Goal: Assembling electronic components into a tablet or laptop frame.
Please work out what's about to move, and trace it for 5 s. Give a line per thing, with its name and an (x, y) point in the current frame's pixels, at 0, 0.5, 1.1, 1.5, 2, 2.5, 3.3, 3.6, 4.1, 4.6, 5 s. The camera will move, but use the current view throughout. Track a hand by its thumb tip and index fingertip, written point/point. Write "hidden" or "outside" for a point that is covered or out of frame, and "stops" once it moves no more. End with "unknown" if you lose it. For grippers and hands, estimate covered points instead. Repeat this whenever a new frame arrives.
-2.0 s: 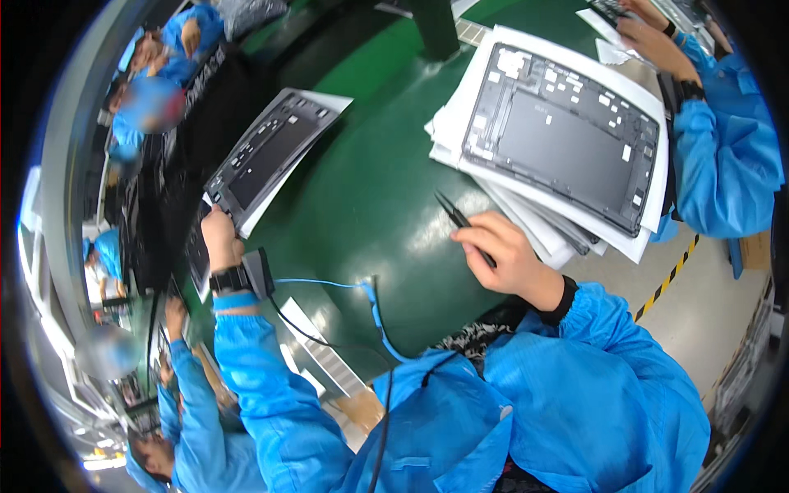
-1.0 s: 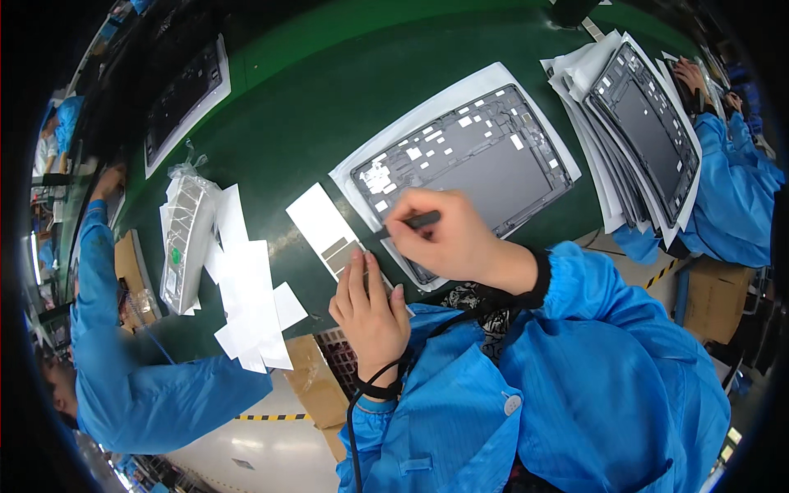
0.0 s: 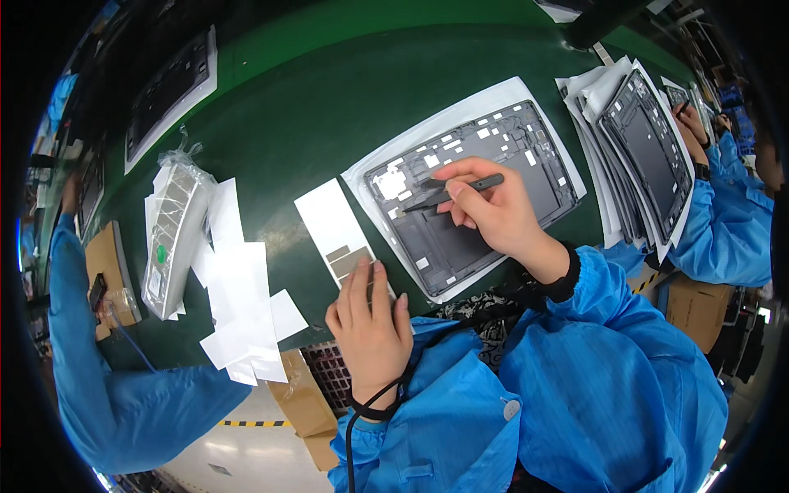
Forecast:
black tweezers: (454, 194) (438, 190) (474, 209) (393, 234) (393, 233) (465, 250) (465, 246) (431, 239) (373, 227) (370, 230) (547, 169)
white strip of gray adhesive pads: (344, 246) (340, 239) (353, 261) (351, 256) (355, 254) (341, 253) (338, 250) (338, 250) (345, 248) (346, 250) (340, 247)
left hand: (398, 297)/(378, 264) (413, 260)/(390, 226) (375, 287)/(354, 252) (381, 299)/(362, 266) (387, 297)/(367, 266) (373, 295)/(367, 270) (440, 289)/(412, 260) (428, 293)/(404, 258) (382, 288)/(364, 256) (386, 289)/(366, 257) (360, 292)/(351, 257)
right hand: (446, 184)/(431, 177) (435, 186)/(423, 184) (453, 196)/(447, 202) (386, 236)/(385, 235) (386, 232)/(375, 223) (458, 244)/(447, 240) (458, 243)/(450, 241) (505, 197)/(488, 196) (368, 228)/(364, 227) (363, 228)/(356, 227) (553, 158)/(559, 138)

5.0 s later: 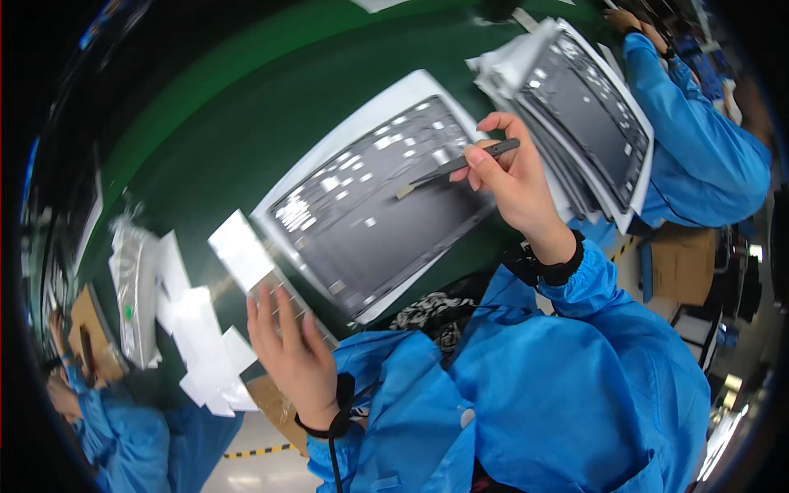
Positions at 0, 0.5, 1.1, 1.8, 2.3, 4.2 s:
black tweezers: (464, 161) (532, 169) (532, 166) (533, 169) (548, 169) (514, 179)
gray tablet frame on white sheet: (385, 203) (403, 196) (421, 187) (422, 186) (433, 182) (154, 125)
left hand: (298, 319)/(281, 288) (438, 252)/(431, 205) (488, 224)/(484, 181) (489, 222)/(475, 181) (489, 213)/(474, 173) (108, 146)/(108, 148)
right hand: (467, 149)/(474, 125) (532, 163)/(536, 144) (527, 163)/(533, 146) (527, 164)/(530, 147) (548, 165)/(555, 146) (521, 170)/(511, 164)

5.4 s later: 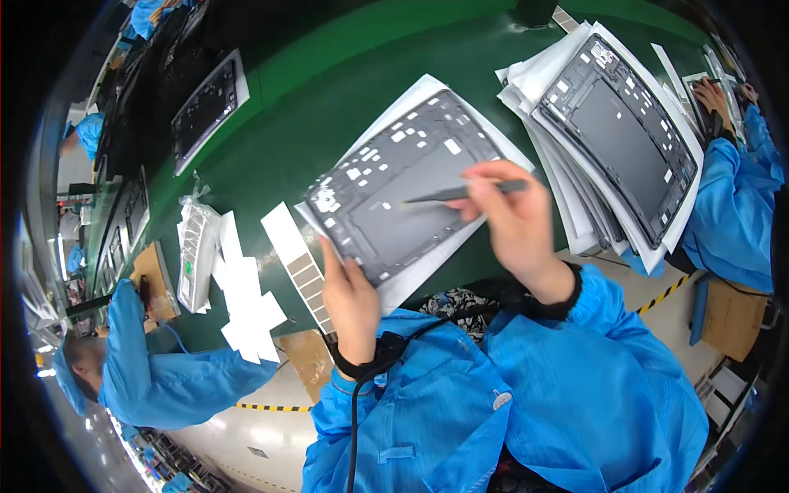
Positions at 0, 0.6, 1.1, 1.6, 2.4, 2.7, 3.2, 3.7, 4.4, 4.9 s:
black tweezers: (466, 192) (381, 209) (380, 208) (383, 208) (348, 256) (353, 253) (354, 253) (413, 248) (407, 257) (421, 236)
gray tablet frame on white sheet: (407, 187) (420, 201) stops
left hand: (348, 260)/(320, 239) (363, 268)/(339, 245) (363, 266)/(344, 243) (375, 248)/(346, 225) (351, 307)/(330, 275) (357, 307)/(344, 276) (358, 308)/(345, 276) (355, 303)/(350, 281) (373, 298)/(363, 280) (403, 288)/(372, 262)
right hand: (473, 182)/(463, 171) (374, 204)/(377, 203) (375, 204)/(377, 201) (376, 205)/(380, 204) (345, 260)/(346, 254) (347, 252)/(348, 248) (348, 254)/(348, 248) (407, 244)/(398, 237) (401, 254)/(396, 249) (406, 239)/(399, 236)

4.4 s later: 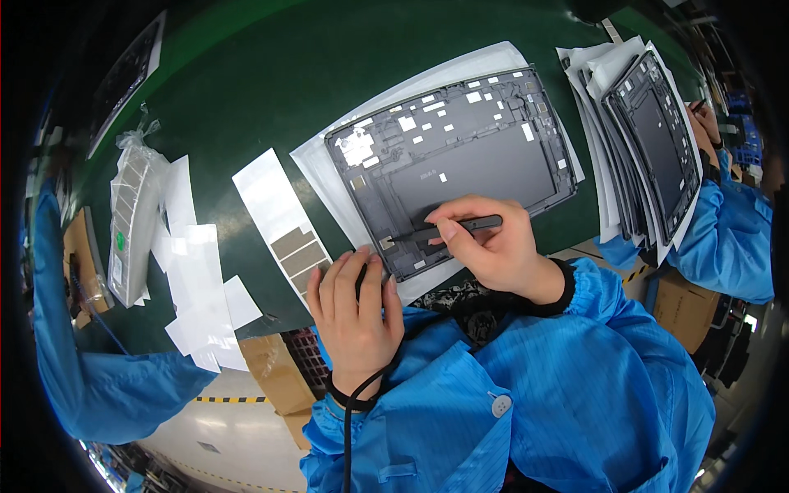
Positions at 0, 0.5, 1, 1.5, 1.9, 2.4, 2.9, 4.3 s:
black tweezers: (446, 229) (471, 204) (382, 209) (350, 206) (373, 209) (599, 174) (594, 170) (604, 169)
white strip of gray adhesive pads: (287, 232) (287, 232) (295, 232) (292, 232) (299, 230) (316, 243) stops
left hand: (384, 283)/(375, 258) (422, 269)/(388, 235) (350, 284)/(329, 249) (355, 284)/(334, 250) (361, 282)/(340, 249) (504, 249)/(510, 221) (530, 215)/(526, 194) (541, 216)/(539, 172)
right hand: (440, 225)/(429, 218) (451, 206)/(437, 201) (377, 207)/(369, 204) (346, 209)/(340, 209) (367, 205)/(353, 193) (601, 169)/(598, 160) (592, 167)/(592, 159) (602, 163)/(607, 154)

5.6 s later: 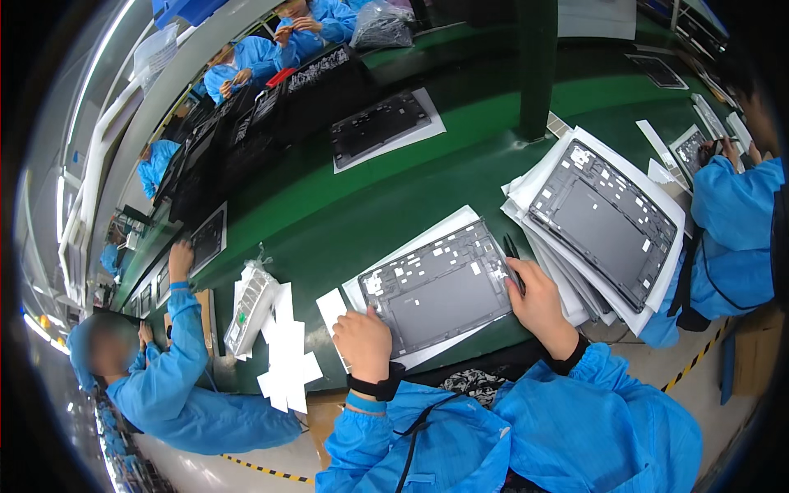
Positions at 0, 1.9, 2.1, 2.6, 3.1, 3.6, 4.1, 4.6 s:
black tweezers: (514, 261) (517, 267) (523, 249) (511, 272) (375, 316) (377, 313) (417, 282) (411, 285)
gray tablet frame on white sheet: (438, 287) (200, 247) (200, 247) (200, 247) (200, 247) (200, 247) hidden hidden
gray tablet frame on white sheet: (381, 127) (350, 153) (402, 240) (437, 284) stops
left hand: (369, 312)/(356, 321) (292, 180)/(297, 178) (330, 280)/(324, 267) (361, 364)/(361, 342) (388, 366)/(387, 343) (390, 368)/(390, 344) (385, 365)/(379, 343) (396, 331)/(384, 314)
right hand: (510, 281)/(509, 260) (515, 280)/(513, 265) (517, 270)/(513, 247) (506, 273)/(498, 262) (371, 318)/(368, 317) (376, 313)/(370, 311) (416, 277)/(410, 272) (410, 282)/(405, 282)

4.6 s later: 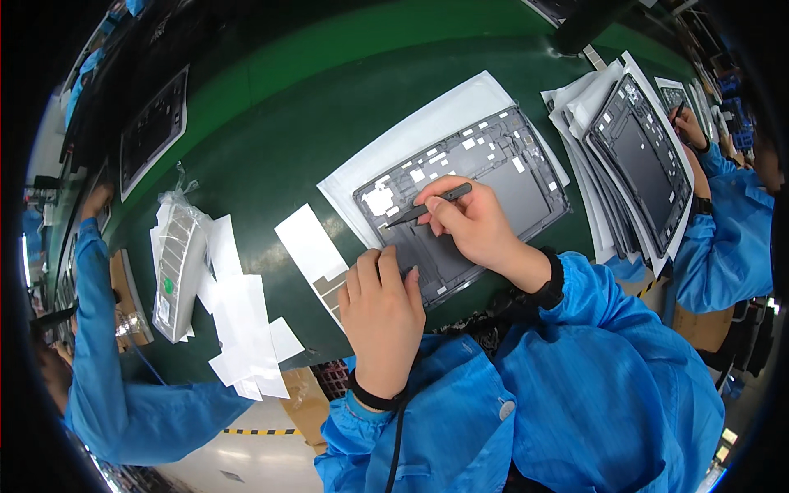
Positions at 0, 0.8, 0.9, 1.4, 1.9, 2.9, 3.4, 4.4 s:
black tweezers: (428, 206) (462, 185) (462, 195) (362, 256) (360, 260) (355, 251) (459, 250) (453, 268)
left hand: (408, 273)/(389, 250) (417, 257)/(380, 226) (409, 266)/(375, 234) (386, 313)/(366, 286) (390, 310)/(371, 283) (387, 309)/(370, 284) (390, 312)/(377, 287) (438, 302)/(407, 274)
right hand: (427, 202)/(417, 202) (457, 187)/(446, 185) (470, 187)/(458, 185) (358, 261)/(352, 256) (359, 260)/(351, 252) (351, 253)/(342, 246) (459, 244)/(446, 238) (450, 266)/(443, 261)

